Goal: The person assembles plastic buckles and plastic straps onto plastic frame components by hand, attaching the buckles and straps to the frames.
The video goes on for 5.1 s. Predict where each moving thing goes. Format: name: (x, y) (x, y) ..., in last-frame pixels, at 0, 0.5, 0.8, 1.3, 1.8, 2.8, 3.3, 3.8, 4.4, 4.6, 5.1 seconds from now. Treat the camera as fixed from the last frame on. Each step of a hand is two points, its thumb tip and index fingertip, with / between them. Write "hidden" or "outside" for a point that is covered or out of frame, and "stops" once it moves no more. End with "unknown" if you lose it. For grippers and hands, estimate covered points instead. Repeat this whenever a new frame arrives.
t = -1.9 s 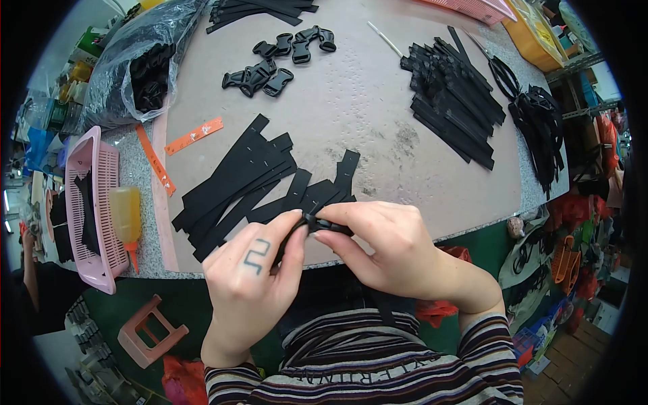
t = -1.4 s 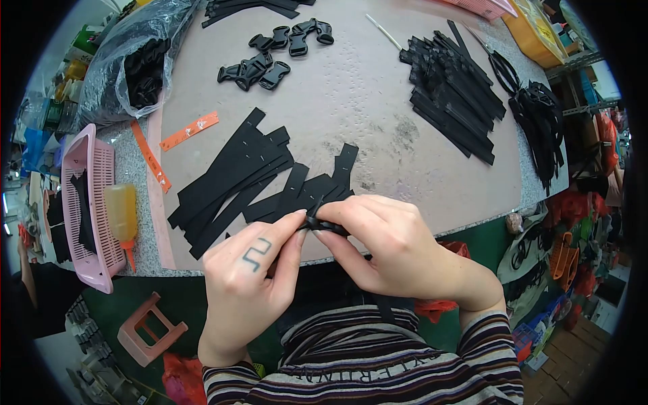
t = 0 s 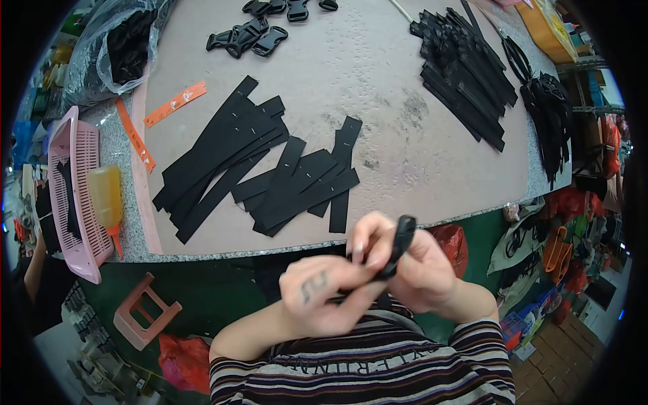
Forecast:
black plastic buckle: (402, 238) (368, 162) (350, 165) (335, 206) (353, 239) (359, 273) (351, 280) (356, 277) (361, 272) (366, 271) (360, 268)
black webbing strap: (385, 271) (401, 221) (390, 218) (379, 227) hidden hidden hidden hidden hidden hidden hidden
black webbing strap: (314, 196) (334, 201) (323, 205) (224, 202) (220, 281) (322, 280) (314, 288) (321, 288) (329, 280) (334, 281) (325, 275)
left hand: (378, 279)/(375, 274) (303, 221)/(299, 197) (283, 227)/(299, 204) (265, 204)/(237, 168) (243, 223)/(259, 187) (325, 286)/(333, 283) (329, 297)/(332, 290) (328, 290)/(334, 273) (318, 283)/(322, 275) (317, 280)/(326, 275) (331, 275)/(333, 266)
right hand: (396, 266)/(367, 268) (369, 174)/(348, 177) (347, 174)/(336, 186) (333, 231)/(332, 217) (356, 251)/(344, 255) (366, 279)/(346, 269) (361, 288)/(341, 274) (365, 284)/(346, 272) (369, 280)/(352, 269) (376, 273)/(352, 269) (367, 274)/(353, 264)

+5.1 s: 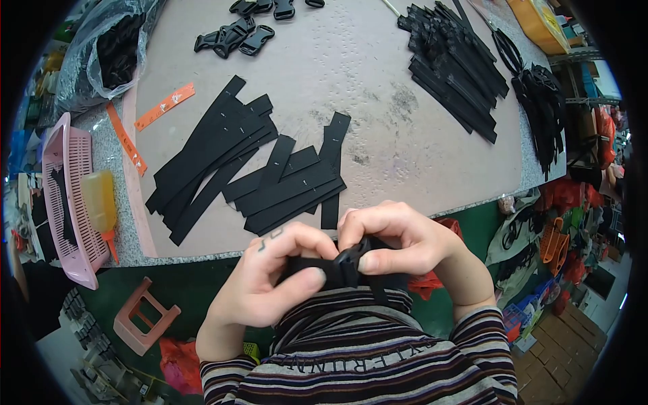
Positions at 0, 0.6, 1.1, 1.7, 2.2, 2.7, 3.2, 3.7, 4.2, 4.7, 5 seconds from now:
black plastic buckle: (351, 263) (344, 251) (341, 227) (326, 238) (328, 244) (338, 267) (344, 289) (345, 281) (364, 285) (374, 259) (380, 264)
black webbing strap: hidden hidden (383, 243) (412, 202) (412, 196) (391, 252) (385, 263) (390, 272) (396, 282) (398, 266) (401, 268)
black webbing strap: (314, 271) (299, 259) (316, 237) (311, 232) (314, 229) (313, 255) (281, 286) (277, 283) (291, 312) (291, 267) (297, 254)
left hand: (322, 272)/(325, 262) (319, 270)/(328, 221) (315, 264)/(305, 256) (309, 245)/(295, 244) (325, 256)/(307, 219) (296, 232)/(314, 210) (330, 306)/(326, 284) (331, 288)/(315, 284) (329, 310)/(326, 276) (314, 262)/(294, 256) (316, 251)/(294, 246)
right hand: (358, 270)/(344, 260) (345, 261)/(341, 250) (345, 242)/(351, 228) (339, 253)/(336, 233) (337, 260)/(334, 240) (352, 267)/(343, 257) (356, 289)/(340, 279) (357, 278)/(336, 274) (348, 313)/(350, 290) (345, 277)/(348, 251) (351, 282)/(350, 258)

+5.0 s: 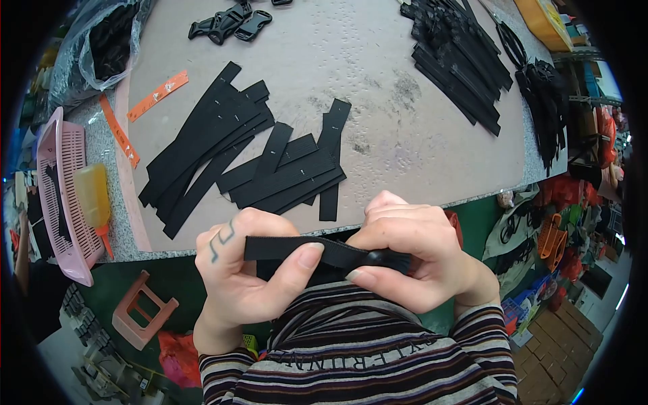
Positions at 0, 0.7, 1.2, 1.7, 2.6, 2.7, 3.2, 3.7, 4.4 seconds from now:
black plastic buckle: (383, 259) (388, 224) (542, 68) hidden hidden hidden hidden hidden hidden
black webbing strap: (405, 264) (422, 230) (554, 91) hidden hidden hidden hidden hidden hidden
black webbing strap: (294, 248) (313, 203) (540, 52) hidden hidden hidden hidden hidden hidden
black plastic buckle: (253, 25) (253, 25) (253, 25) (272, 48) (324, 117) (329, 120) (324, 144) (318, 163) (322, 196)
black webbing strap: hidden hidden (208, 153) (208, 153) (221, 140) (204, 173) (258, 173) (260, 184) (254, 205)
left hand: (315, 245)/(291, 240) (308, 198)/(298, 185) (315, 240)/(320, 225) (325, 247)/(329, 240) (231, 149)/(215, 143) (225, 187)/(211, 174) (269, 164)/(262, 148) (278, 174)/(272, 148) (286, 199)/(275, 176)
right hand: (352, 279)/(351, 253) (382, 241)/(370, 217) (544, 77)/(551, 74) (260, 33)/(249, 24) (322, 125)/(324, 113) (329, 125)/(322, 113) (311, 156)/(321, 135) (308, 175)/(318, 147) (330, 213)/(313, 183)

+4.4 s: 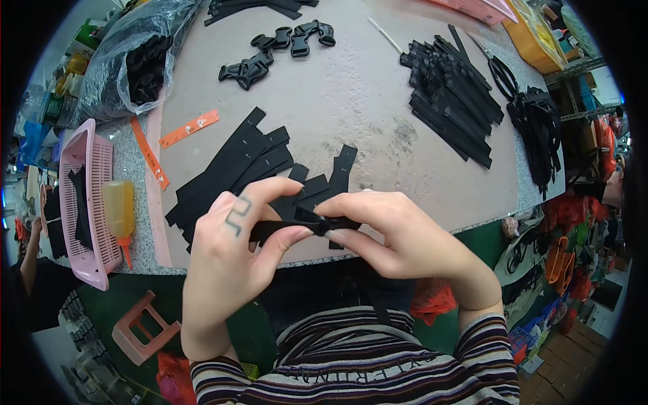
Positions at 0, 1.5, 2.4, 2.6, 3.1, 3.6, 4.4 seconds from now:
black plastic buckle: (332, 224) (353, 229) (328, 226) (326, 226) (330, 233) (326, 234) (333, 240)
black webbing strap: (278, 229) (383, 268) (366, 243) (366, 243) (368, 249) (365, 252) (369, 258)
black webbing strap: hidden (318, 221) (278, 291) (291, 289) (287, 291) (293, 302) (280, 284)
left hand: (304, 225)/(296, 206) (287, 226)/(292, 209) (293, 235)/(284, 225) (299, 238)/(294, 229) (291, 246)/(288, 243) (304, 255)/(306, 243) (295, 254)/(296, 239)
right hand: (338, 238)/(325, 214) (357, 234)/(343, 244) (326, 244)/(325, 238) (327, 244)/(326, 238) (329, 252)/(330, 245) (324, 253)/(332, 235) (331, 257)/(337, 239)

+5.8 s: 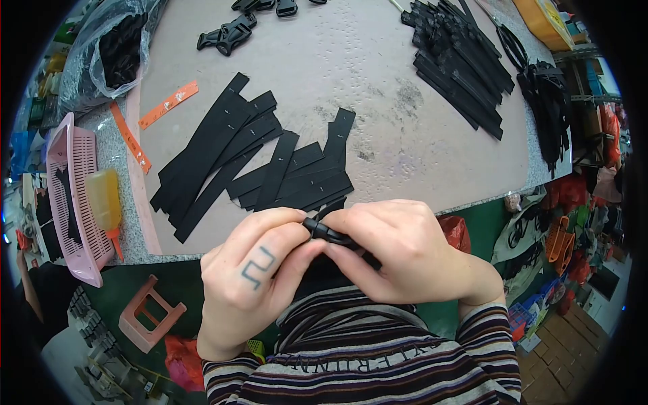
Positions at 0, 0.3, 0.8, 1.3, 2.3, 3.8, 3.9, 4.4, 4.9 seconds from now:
black plastic buckle: (326, 232) (330, 231) (333, 243) (338, 243) (357, 268) (366, 265) (373, 269) (478, 189) hidden
black webbing strap: (369, 258) (380, 253) (383, 261) (390, 251) (402, 254) (396, 261) (399, 267) hidden hidden
black webbing strap: (314, 222) (317, 247) (316, 237) (319, 243) (318, 255) (318, 267) (323, 273) (454, 178) hidden
left hand: (321, 248)/(302, 234) (312, 243)/(294, 210) (327, 252)/(316, 211) (331, 263)/(320, 215) (323, 257)/(311, 235) (304, 263)/(291, 256) (330, 286)/(320, 266) (348, 240)/(324, 179) (338, 238)/(355, 224)
right hand: (330, 245)/(336, 227) (339, 249)/(339, 230) (341, 252)/(336, 232) (348, 255)/(340, 239) (368, 280)/(357, 262) (355, 290)/(346, 259) (365, 294)/(357, 271) (475, 196)/(471, 177) (411, 55)/(413, 46)

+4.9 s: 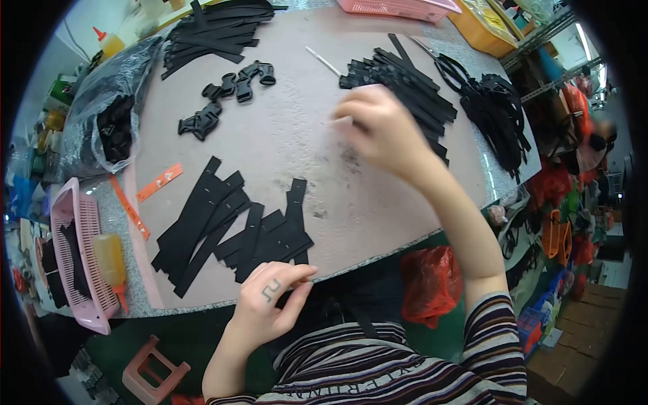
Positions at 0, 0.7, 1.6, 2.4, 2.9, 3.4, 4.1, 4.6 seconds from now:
black plastic buckle: hidden hidden hidden (495, 136) (462, 151) (450, 159) hidden hidden
black webbing strap: hidden hidden hidden (500, 165) (483, 188) (475, 192) hidden hidden
black webbing strap: hidden hidden hidden (471, 117) (438, 134) (425, 142) hidden hidden
black plastic buckle: (244, 90) (278, 182) (349, 216) (349, 216) (349, 216) (349, 216) (349, 216) (308, 226)
left hand: (303, 283)/(312, 270) (201, 224)/(194, 219) (208, 223)/(197, 207) stops
right hand: (341, 123)/(342, 114) (286, 171)/(271, 175) (469, 91)/(474, 87) (503, 139)/(494, 130) (475, 150)/(466, 151) (461, 161)/(457, 159) (405, 181)/(400, 163) (307, 220)/(304, 225)

